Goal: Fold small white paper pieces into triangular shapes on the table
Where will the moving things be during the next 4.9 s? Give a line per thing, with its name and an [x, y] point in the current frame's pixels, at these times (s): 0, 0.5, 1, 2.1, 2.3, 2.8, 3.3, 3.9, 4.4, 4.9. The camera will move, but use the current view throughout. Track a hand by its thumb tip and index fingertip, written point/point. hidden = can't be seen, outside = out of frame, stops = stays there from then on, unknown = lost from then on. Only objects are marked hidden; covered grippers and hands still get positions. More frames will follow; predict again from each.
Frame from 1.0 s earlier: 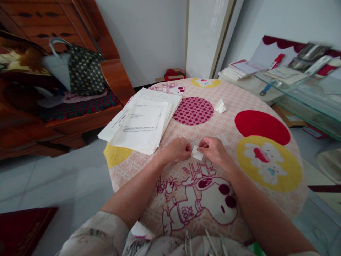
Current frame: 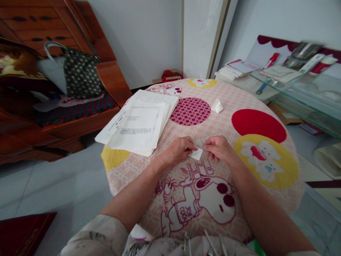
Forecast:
small folded white paper: [197, 154] [198, 154] [197, 155] [197, 143] [197, 144] [195, 151] [198, 149] [201, 147] [202, 144] [201, 142]
left hand: [191, 151]/[198, 152] [192, 153]/[199, 155] [193, 152]/[197, 155] [198, 143]/[196, 142] [198, 144]/[196, 143] [199, 148]/[197, 146] [198, 149]/[196, 151] [201, 147]/[194, 152] [200, 144]/[194, 149] [200, 140]/[197, 146]
right hand: [205, 148]/[204, 149] [202, 149]/[202, 150] [202, 151]/[202, 149] [201, 144]/[201, 146] [202, 144]/[202, 147] [198, 149]/[202, 154] [199, 146]/[203, 152] [202, 144]/[206, 150] [205, 142]/[208, 148] [205, 141]/[207, 148]

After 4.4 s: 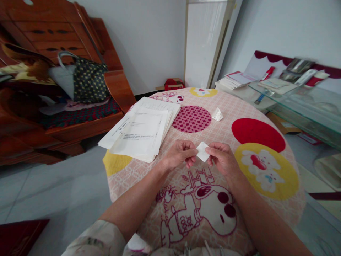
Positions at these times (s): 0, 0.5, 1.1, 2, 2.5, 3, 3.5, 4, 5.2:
left hand: [201, 152]/[195, 156] [202, 147]/[198, 153] [198, 146]/[193, 152] [198, 144]/[195, 148] [201, 149]/[199, 150] [202, 150]/[200, 151] [203, 151]/[199, 151] [201, 147]/[194, 149] [196, 148]/[192, 149]
right hand: [206, 149]/[209, 156] [206, 149]/[208, 156] [202, 151]/[203, 158] [203, 149]/[202, 155] [206, 148]/[204, 153] [204, 150]/[201, 158] stops

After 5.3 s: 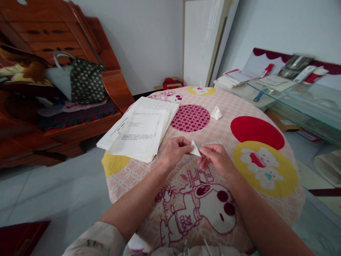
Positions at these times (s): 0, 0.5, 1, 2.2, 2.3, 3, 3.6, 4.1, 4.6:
small folded white paper: [196, 149] [198, 153] [200, 154] [197, 158] [197, 158] [193, 151] [194, 150] stops
left hand: [195, 147]/[190, 148] [197, 151]/[193, 152] [201, 151]/[197, 150] [199, 148]/[196, 154] [198, 147]/[196, 154] [196, 143]/[190, 150] [197, 144]/[191, 151] [198, 141]/[189, 152] [194, 140]/[189, 152]

